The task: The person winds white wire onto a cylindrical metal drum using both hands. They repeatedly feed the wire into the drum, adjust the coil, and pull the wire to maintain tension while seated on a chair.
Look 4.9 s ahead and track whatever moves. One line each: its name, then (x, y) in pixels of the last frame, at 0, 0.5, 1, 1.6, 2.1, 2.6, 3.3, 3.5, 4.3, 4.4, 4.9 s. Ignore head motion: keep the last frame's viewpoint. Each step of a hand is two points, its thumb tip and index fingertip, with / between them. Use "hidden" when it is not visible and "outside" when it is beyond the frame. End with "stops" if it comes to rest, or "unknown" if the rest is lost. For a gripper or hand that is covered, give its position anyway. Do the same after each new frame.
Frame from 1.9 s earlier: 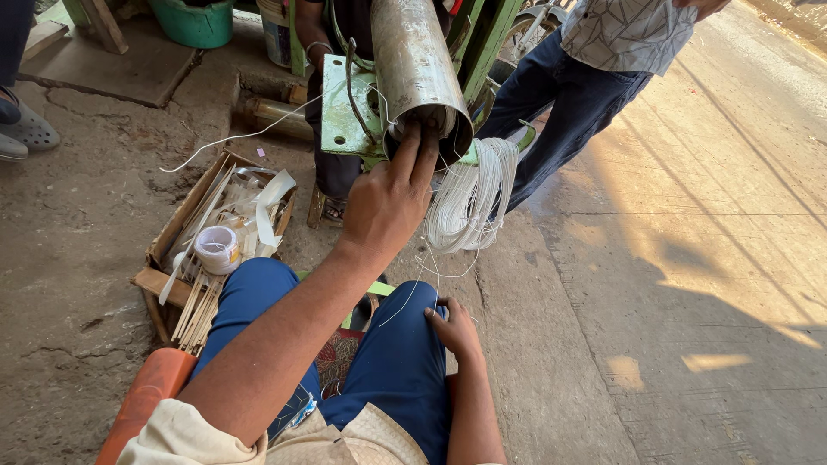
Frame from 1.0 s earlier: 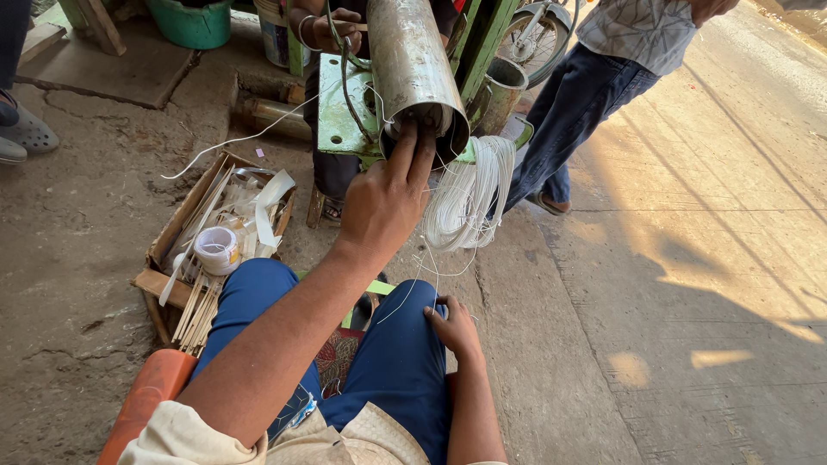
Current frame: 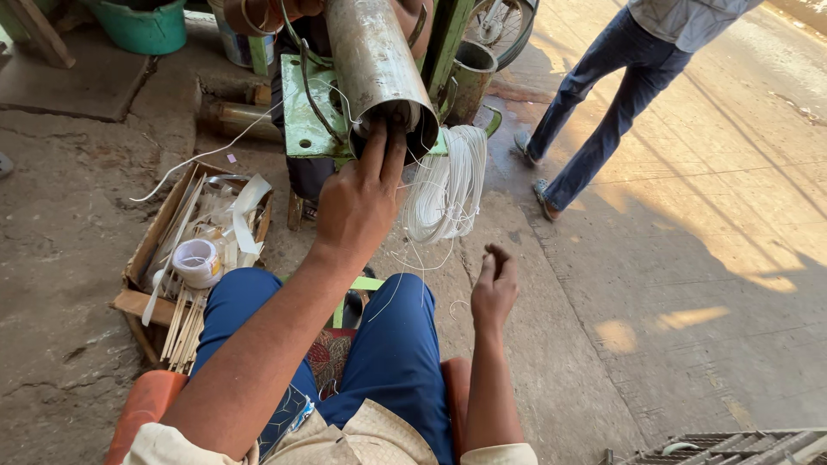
white wire coil: (452, 183) (469, 185) (499, 165) (485, 327) (446, 354) (472, 337) (432, 349) (426, 347) (407, 342) (407, 346) (422, 355)
left hand: (397, 181)/(395, 134) (384, 180)/(397, 129) (357, 199)/(383, 131) (448, 329)/(459, 302) (446, 341)/(462, 311) (415, 425)/(433, 381) (470, 329)/(485, 307) (460, 323)/(468, 311) (450, 337)/(454, 322) (439, 321)/(448, 307) (400, 388)/(419, 362)
right hand: (491, 255)/(491, 245) (476, 145)/(490, 165) (555, 121)/(537, 122) (546, 341)/(520, 309) (488, 365)/(495, 335) (563, 357)/(554, 330) (485, 334)/(492, 316) (478, 330)/(483, 324) (484, 383)/(454, 378) (485, 387)/(457, 384) (531, 367)/(507, 354)

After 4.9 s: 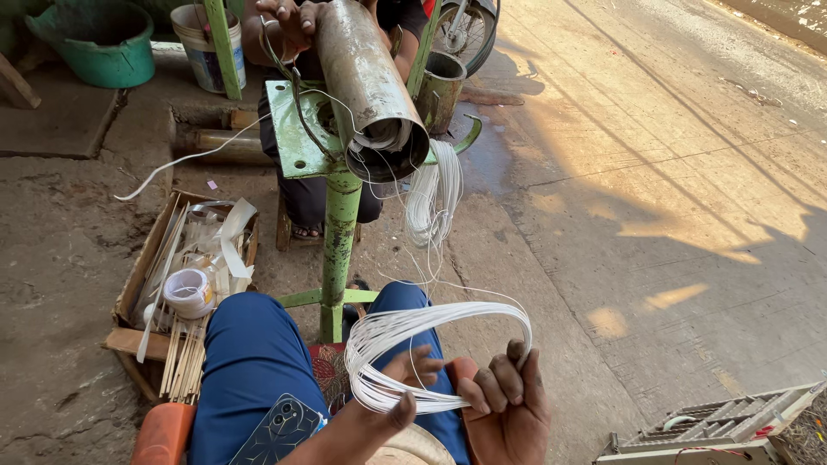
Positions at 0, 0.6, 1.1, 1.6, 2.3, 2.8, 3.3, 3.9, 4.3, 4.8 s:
white wire coil: (437, 355) (408, 360) (400, 359) (389, 345) (358, 338) (345, 325) (352, 327) (352, 327) (371, 330) (390, 324)
left hand: (419, 389)/(432, 363) (322, 345)/(359, 357) (329, 340)/(375, 360) (310, 330)/(349, 333) (315, 303)/(352, 314) (322, 308)/(356, 319) (325, 305)/(366, 300) (324, 317)/(339, 233) (352, 339)/(376, 272) (331, 308)/(356, 321)
right hand: (540, 354)/(516, 345) (501, 346)/(474, 333) (464, 302)/(464, 258) (486, 299)/(476, 282) (345, 287)/(355, 277) (363, 296)/(348, 265) (378, 281)/(371, 262) (403, 346)/(413, 262) (394, 389)/(428, 280) (417, 355)/(445, 297)

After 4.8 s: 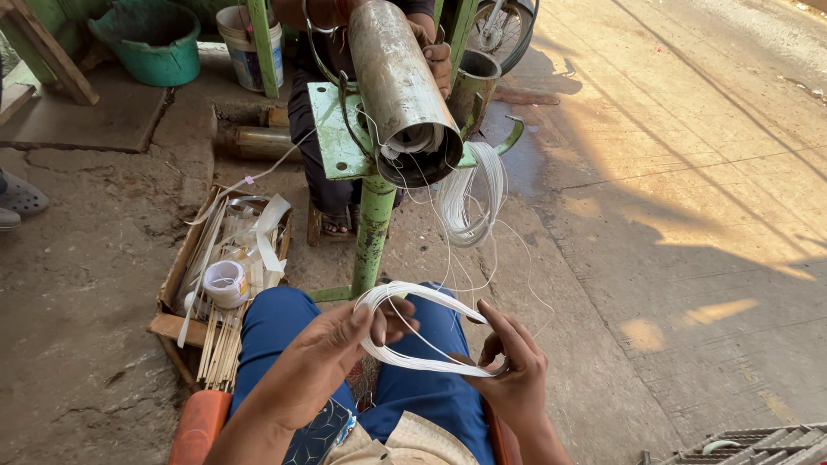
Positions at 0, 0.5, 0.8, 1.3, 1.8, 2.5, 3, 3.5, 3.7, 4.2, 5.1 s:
white wire coil: (424, 329) (368, 340) (378, 343) (392, 360) (399, 362) (400, 329) (420, 336) (401, 302) (409, 290) (434, 269) (407, 313)
left hand: (368, 312)/(391, 325) (337, 312)/(396, 318) (347, 317)/(397, 333) (353, 332)/(388, 358) (366, 315)/(402, 360) (395, 325)/(413, 324) (422, 310)/(454, 273) (397, 269)/(433, 243) (401, 238)/(441, 241) (445, 246)/(471, 228) (400, 270)/(425, 291)
right hand: (448, 361)/(480, 304) (409, 422)/(434, 359) (382, 405)/(381, 392) (418, 388)/(423, 342) (420, 369)/(419, 295) (438, 301)/(431, 279) (445, 282)/(452, 270) (410, 364)/(449, 275) (424, 332)/(442, 272) (451, 308)/(467, 262) (467, 262)/(469, 255)

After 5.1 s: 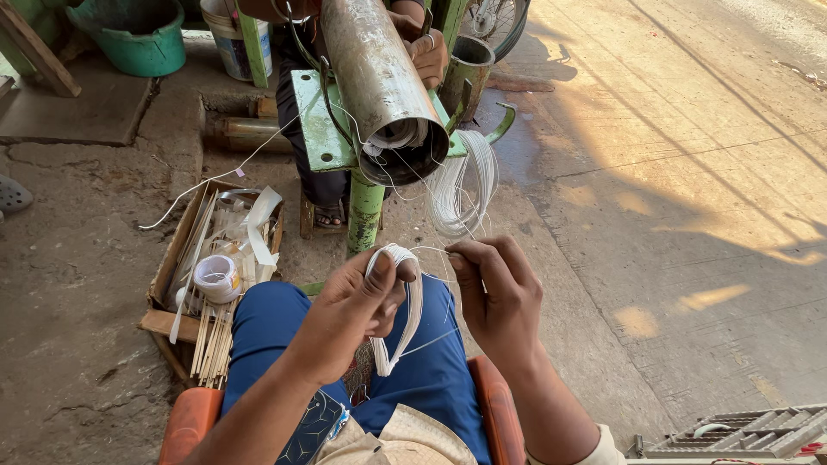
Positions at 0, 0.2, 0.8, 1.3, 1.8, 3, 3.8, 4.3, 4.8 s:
white wire coil: (394, 307) (397, 302) (407, 296) (408, 261) (425, 224) (427, 228) (426, 241) (425, 235) (429, 223)
left hand: (386, 264)/(413, 285) (385, 266)/(416, 288) (400, 278)/(418, 267) (391, 205)/(439, 191) (400, 140)/(447, 151) (365, 216)/(352, 187) (376, 189)/(385, 156) (376, 178)/(363, 180) (376, 180)/(394, 140)
right hand: (455, 254)/(457, 247) (431, 261)/(435, 255) (445, 266)/(441, 246) (436, 260)/(440, 226) (444, 222)/(442, 192) (464, 207)/(457, 173) (426, 166)/(426, 158) (427, 167)/(426, 140) (438, 161)/(441, 158)

